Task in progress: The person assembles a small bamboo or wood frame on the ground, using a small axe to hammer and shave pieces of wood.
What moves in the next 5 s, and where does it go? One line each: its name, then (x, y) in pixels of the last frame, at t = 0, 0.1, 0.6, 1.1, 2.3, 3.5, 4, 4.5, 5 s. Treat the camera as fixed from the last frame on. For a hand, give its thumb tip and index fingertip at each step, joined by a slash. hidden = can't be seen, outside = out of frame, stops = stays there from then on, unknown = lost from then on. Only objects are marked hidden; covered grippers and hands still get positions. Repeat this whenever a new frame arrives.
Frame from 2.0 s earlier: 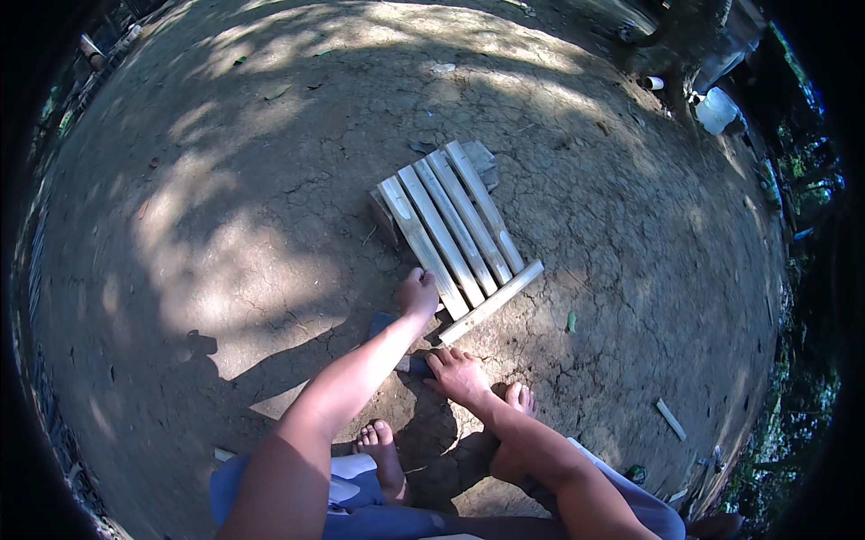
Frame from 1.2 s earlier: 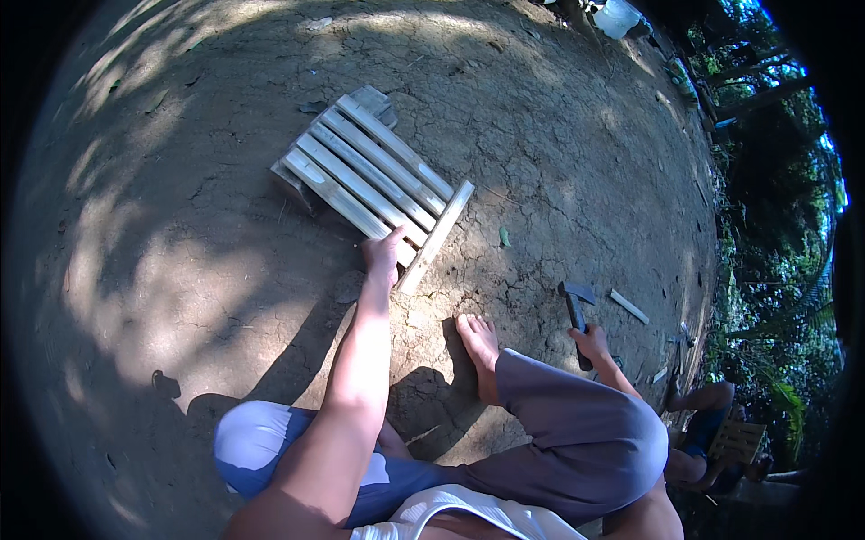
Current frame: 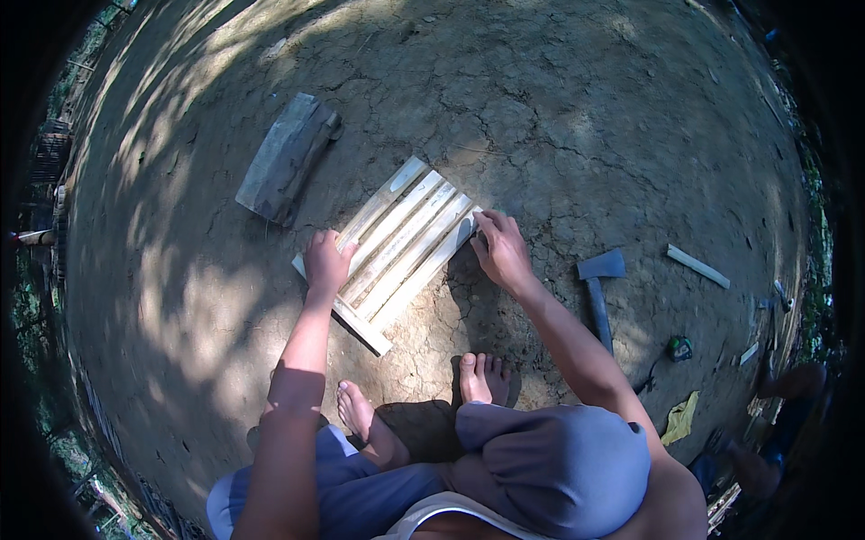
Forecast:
small axe: (597, 286) (597, 286) (597, 286) (597, 286) (528, 244) (456, 281) (459, 277) stops
left hand: (352, 247)/(338, 237) (355, 247)/(340, 235) (426, 221)/(395, 196) (427, 231)/(402, 206) (427, 227)/(405, 203) (387, 267)/(367, 246) (387, 270)/(366, 246) unknown
right hand: (476, 242)/(479, 216) (478, 231)/(482, 203) (472, 221)/(469, 198) (501, 220)/(496, 198) (503, 283)/(525, 254) (472, 327)/(474, 300) (465, 314)/(482, 288) stops

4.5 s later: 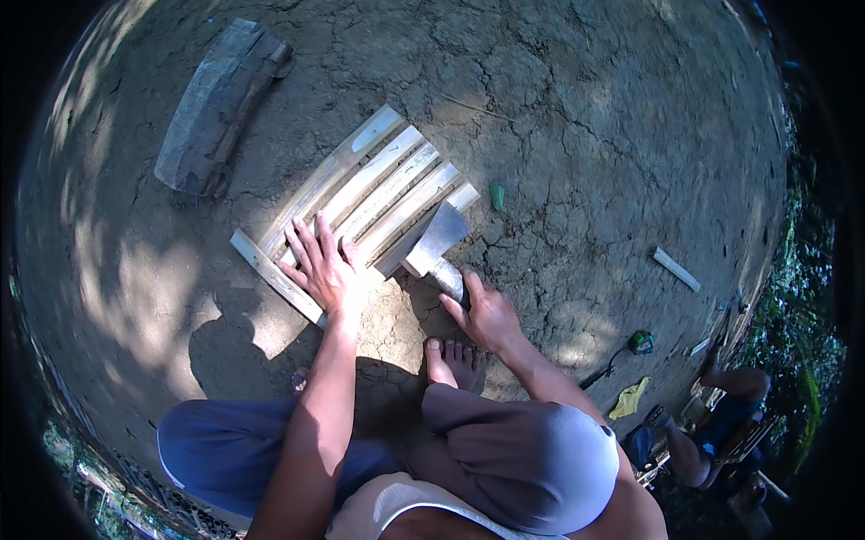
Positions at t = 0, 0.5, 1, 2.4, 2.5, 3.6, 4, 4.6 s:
small axe: (438, 256) (437, 255) (441, 244) (426, 252) (426, 253) (525, 235) (535, 212) (506, 204)
right hand: (441, 299)/(463, 280) (442, 301)/(459, 274) (451, 289)/(467, 263) (447, 288)/(456, 270) (443, 293)/(455, 271) (505, 244)/(508, 215) (513, 240)/(528, 210) (507, 234)/(513, 200)

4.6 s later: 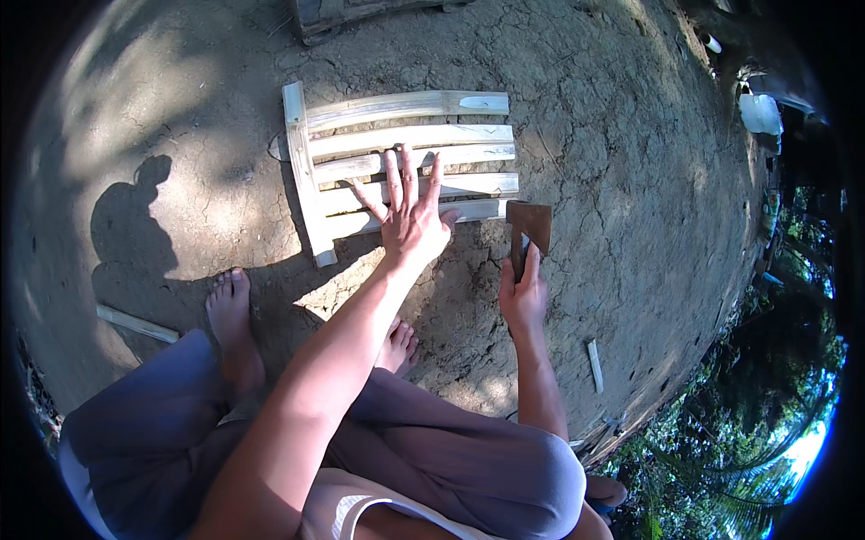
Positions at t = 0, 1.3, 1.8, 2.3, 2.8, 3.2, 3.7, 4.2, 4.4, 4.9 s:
small axe: (526, 235) (494, 201) (530, 190) (535, 202) (518, 201) (541, 146) (526, 156) (526, 123) (521, 128) (527, 111)
left hand: (455, 213)/(438, 150) (429, 155)/(448, 114) (444, 151)/(450, 113) (445, 113)/(418, 73) (449, 117)/(436, 82) (447, 113)/(434, 76) (451, 114)/(438, 80) (451, 117)/(440, 83) (458, 119)/(446, 82) (456, 123)/(442, 86)
right hand: (507, 259)/(529, 236) (458, 215)/(495, 207) (490, 213)/(533, 196) (547, 231)/(552, 192) (533, 204)/(532, 176) (545, 178)/(546, 159) (555, 187)/(553, 161) (559, 158)/(556, 144) (550, 160)/(549, 151) (556, 137)/(558, 146)

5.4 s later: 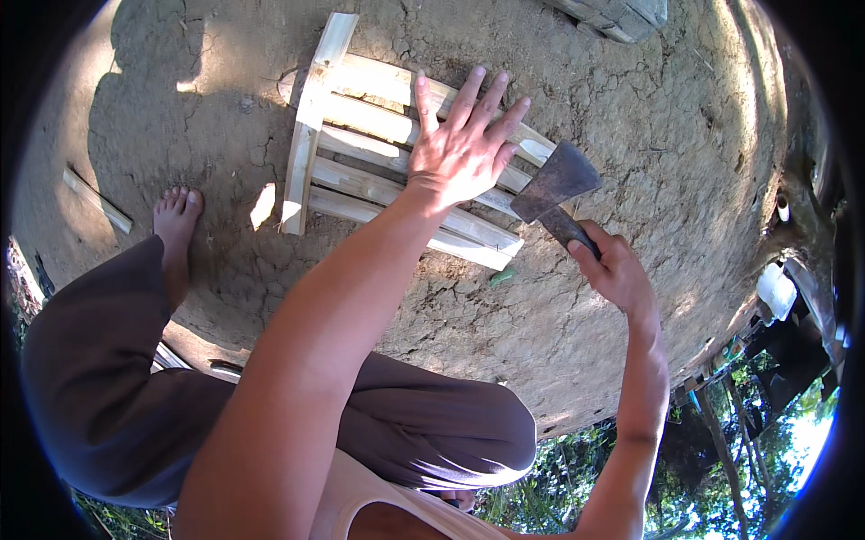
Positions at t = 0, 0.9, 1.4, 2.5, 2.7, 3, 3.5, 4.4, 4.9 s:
small axe: (556, 198) (573, 210) (599, 287) (562, 220) (609, 235) (588, 209) (595, 209) (573, 192) (570, 195)
left hand: (512, 144)/(525, 101) (510, 145)/(523, 101) (512, 136)/(527, 94) (511, 134)/(525, 91) (509, 127)/(522, 84) (510, 138)/(521, 95) (506, 136)/(515, 95) (497, 129)/(501, 87) (501, 130)/(506, 88)
right hand: (578, 237)/(580, 234) (573, 253)/(568, 252) (553, 284)/(578, 269) (545, 246)/(569, 231) (569, 249)/(599, 236) (570, 247)/(582, 233) (580, 247)/(601, 246) (575, 233)/(592, 221) (579, 230)/(594, 213)

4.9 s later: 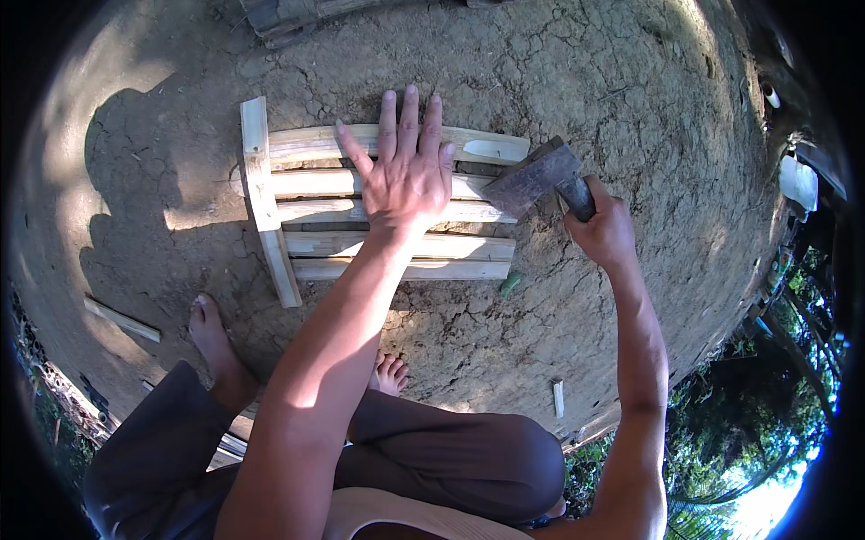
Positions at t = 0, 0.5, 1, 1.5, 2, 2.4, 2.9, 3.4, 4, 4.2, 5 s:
small axe: (547, 178) (562, 176) (568, 177) (555, 167) (566, 178) (569, 232) (429, 208) (440, 194) (455, 226) (487, 242) (514, 233)
left hand: (445, 145)/(433, 102) (447, 146)/(436, 105) (450, 147)/(437, 108) (444, 145)/(434, 104) (452, 146)/(443, 105) (444, 149)/(432, 108) (385, 152)/(384, 105) (362, 151)/(366, 105) (362, 151)/(363, 106) (368, 154)/(366, 110) (475, 112)/(469, 69)
right hand: (570, 211)/(578, 187) (583, 212)/(592, 191) (585, 210)/(594, 193) (583, 201)/(590, 182) (588, 179)/(593, 164) (547, 284)/(588, 235) (394, 263)/(431, 218) (386, 223)/(454, 204) (426, 264)/(475, 227) (455, 268)/(485, 238) (521, 250)/(542, 226)

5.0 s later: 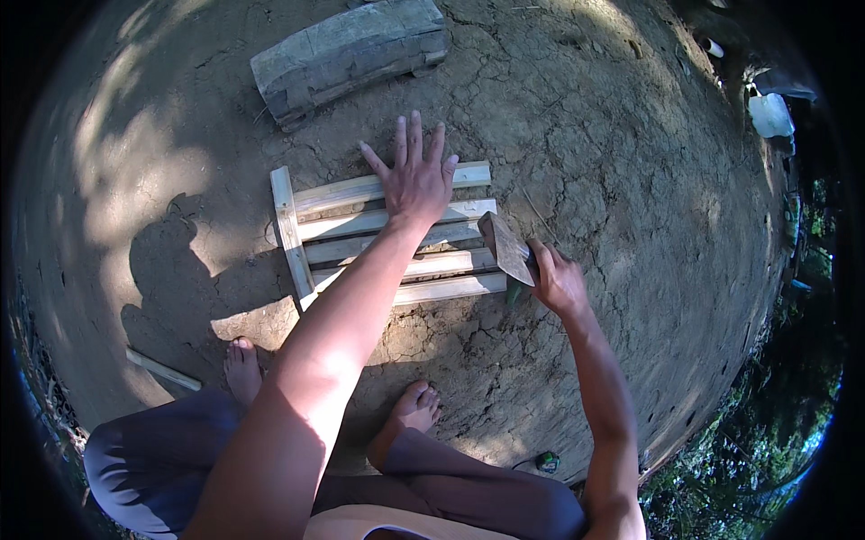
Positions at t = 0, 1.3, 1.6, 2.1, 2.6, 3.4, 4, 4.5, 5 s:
small axe: (510, 251) (567, 224) (533, 261) (530, 221) (535, 205) (522, 202) (519, 237) (518, 233) (511, 230)
left hand: (449, 157)/(437, 125) (457, 157)/(446, 129) (464, 158)/(451, 129) (459, 158)/(448, 129) (447, 151)/(440, 119) (434, 142)/(433, 104) stops
right hand: (520, 265)/(532, 239) (542, 235)/(552, 212) (537, 250)/(537, 224) (540, 244)/(538, 215) (534, 226)/(540, 200) (541, 212)/(532, 183) (538, 256)/(527, 225) (538, 261)/(537, 232) (539, 254)/(535, 225)

